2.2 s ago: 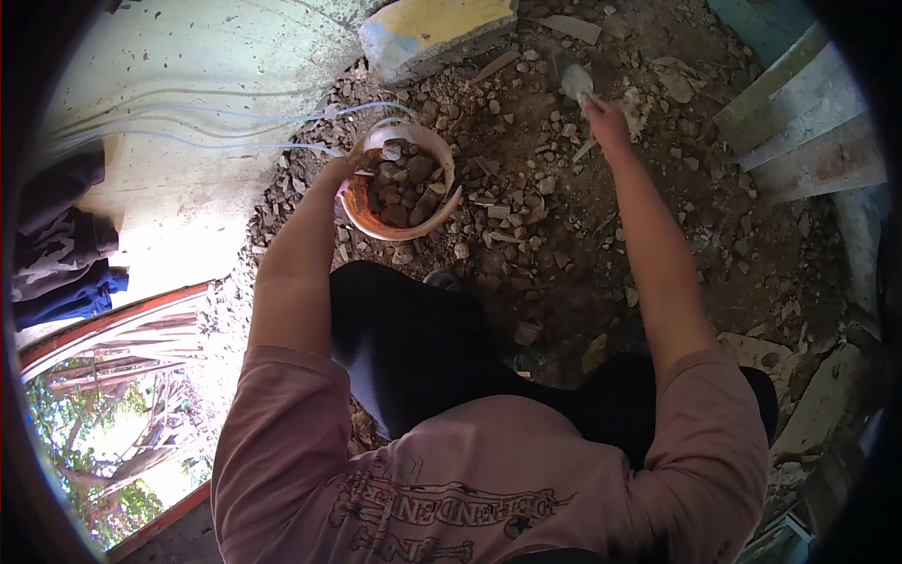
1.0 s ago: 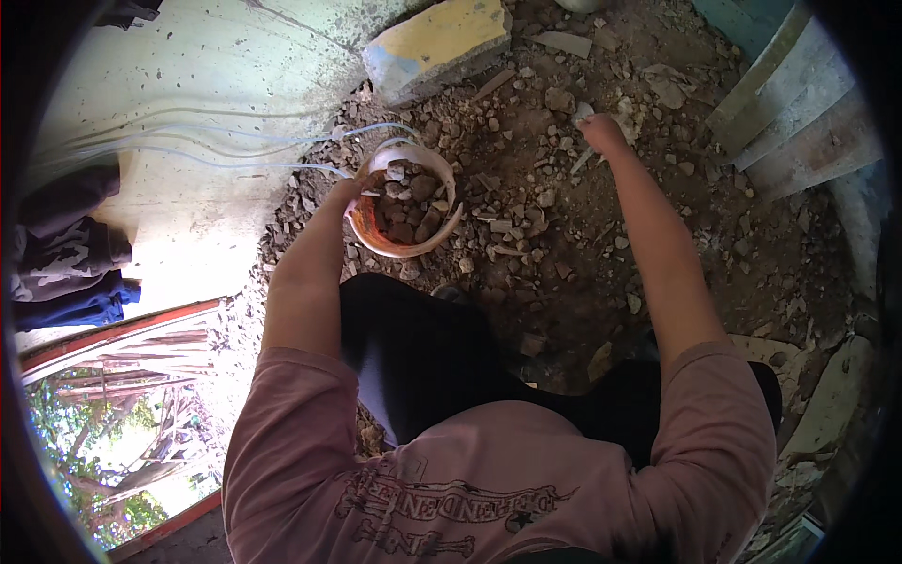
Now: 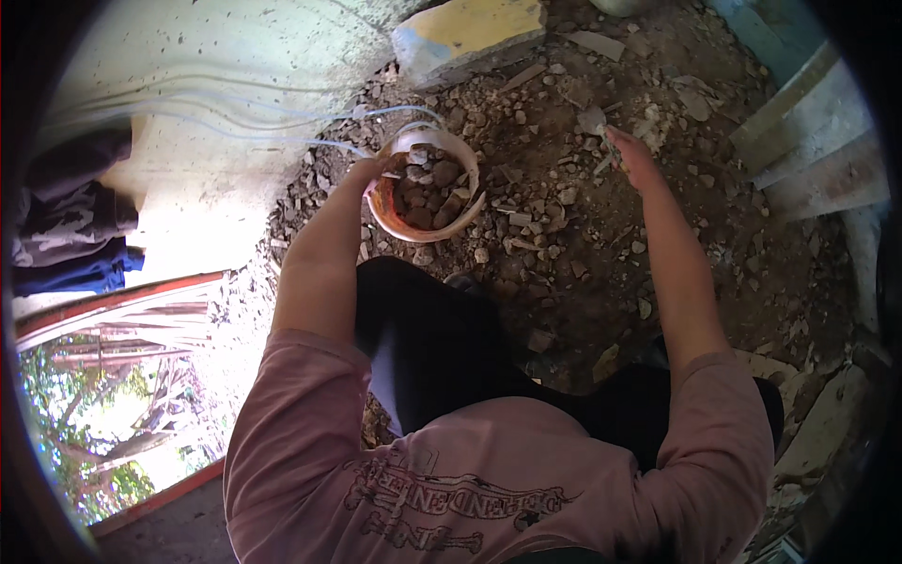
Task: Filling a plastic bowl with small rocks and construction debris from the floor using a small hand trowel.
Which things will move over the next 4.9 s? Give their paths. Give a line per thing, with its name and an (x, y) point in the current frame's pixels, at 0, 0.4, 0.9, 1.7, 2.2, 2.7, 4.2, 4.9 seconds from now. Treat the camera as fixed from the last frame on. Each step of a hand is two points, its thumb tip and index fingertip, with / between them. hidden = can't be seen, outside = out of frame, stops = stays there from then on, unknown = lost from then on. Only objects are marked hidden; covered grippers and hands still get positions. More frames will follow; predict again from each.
small metal hand trowel: (593, 123) (503, 107) (583, 106) (522, 185) (520, 207) (541, 179) (568, 235) (538, 208)
large tan chunk of rubble: (571, 93) (453, 131) (446, 173) stops
left hand: (393, 158)/(380, 174) (393, 162)/(387, 170) (395, 161)/(385, 175) (383, 175)/(378, 175) (390, 167)/(380, 179) (386, 165)/(376, 179) (380, 166)/(372, 181) (365, 173)/(364, 172)
right hand: (610, 129)/(607, 128) (535, 131)/(531, 119) (586, 126)/(595, 116) (537, 198)/(537, 190) (527, 218)/(530, 212) (548, 187)/(546, 187) (581, 230)/(578, 225) (561, 221)/(553, 209)

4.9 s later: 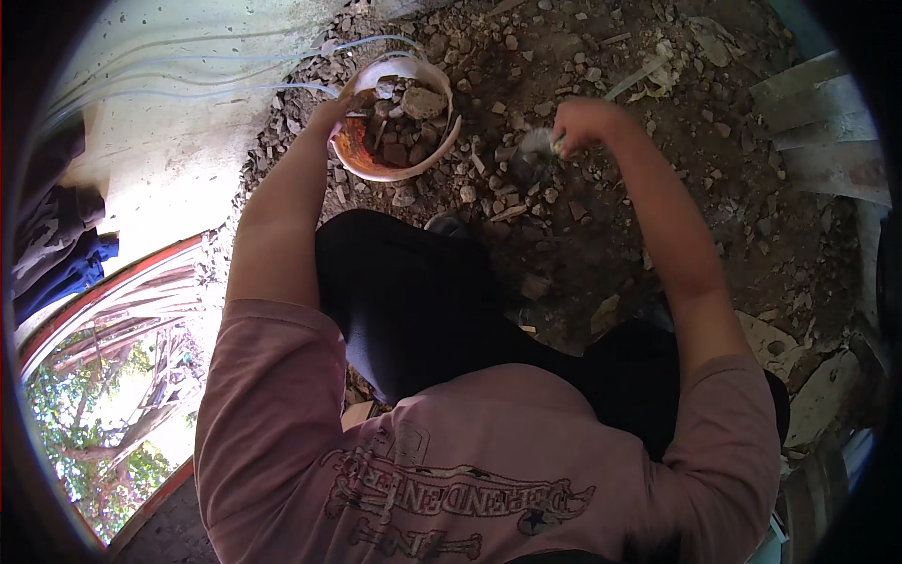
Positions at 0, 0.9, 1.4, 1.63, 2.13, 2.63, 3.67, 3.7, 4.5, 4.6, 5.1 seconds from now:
white and orange plastic bowl: (395, 120) (399, 123) (395, 118) (407, 117) (402, 116) (404, 115) (393, 114) (399, 116) (394, 114) (413, 115) (396, 117)
small metal hand trowel: (538, 142) (499, 140) (490, 155) (544, 117) (466, 50) (536, 138) (502, 175) (505, 178) (512, 157) (541, 142) (430, 48)
left hand: (342, 108)/(341, 107) (349, 104)/(345, 111) (350, 110)/(353, 105) (358, 109)/(365, 101) (361, 106)/(357, 103) (350, 111)/(364, 94) (352, 102)/(339, 112) (357, 100)/(345, 112) (352, 99)/(340, 109) (367, 95)/(356, 108) (359, 96)/(351, 111)
right hand: (565, 159)/(555, 144) (514, 157)/(511, 144) (520, 158)/(514, 157) (567, 116)/(562, 113) (503, 78)/(495, 52) (565, 136)/(572, 135) (516, 180)/(517, 176) (512, 183)/(514, 180) (532, 157)/(527, 153) (560, 143)/(555, 139) (477, 86)/(470, 64)

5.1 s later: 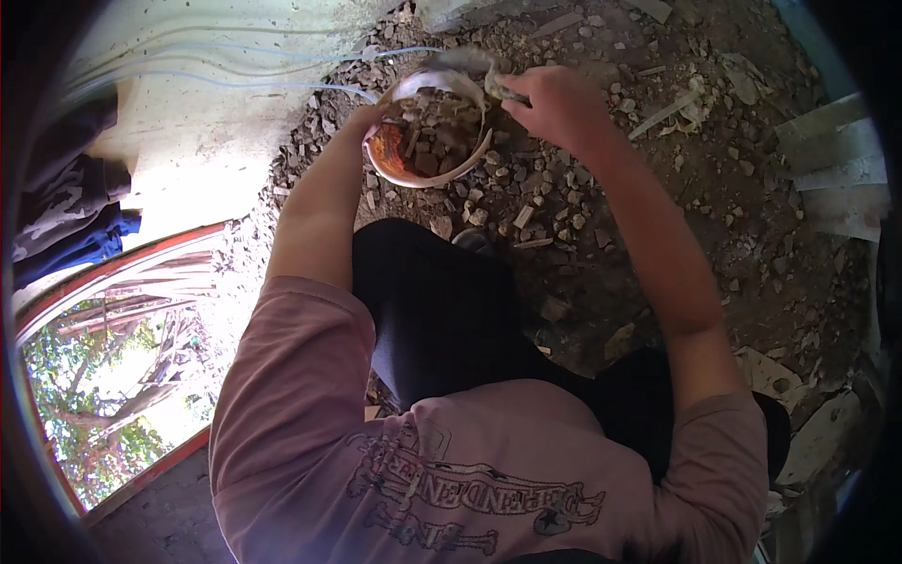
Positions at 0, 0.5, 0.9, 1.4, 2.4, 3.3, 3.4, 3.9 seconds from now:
white and orange plastic bowl: (428, 128) (434, 133) (446, 130) (434, 134) (546, 99) (587, 134) (592, 139) (645, 325)
small metal hand trowel: (475, 66) (497, 85) (481, 95) (454, 94) (583, 42) (617, 83) (627, 95) (707, 283)
large tan chunk of rubble: (461, 114) (461, 114) (461, 114) (460, 122) (583, 87) (619, 139) (623, 146) (663, 349)
left hand: (393, 104)/(383, 117) (386, 109)/(376, 116) (465, 89)/(446, 76) (400, 175)/(382, 168) (495, 137)/(495, 128) (549, 174)/(550, 167) (552, 184)/(555, 175) (575, 347)/(571, 346)
right hand: (517, 109)/(512, 86) (516, 121)/(516, 104) (507, 144)/(500, 129) (482, 128)/(488, 107) (635, 100)/(627, 83) (658, 127)/(658, 120) (659, 139)/(658, 123) (705, 352)/(714, 326)

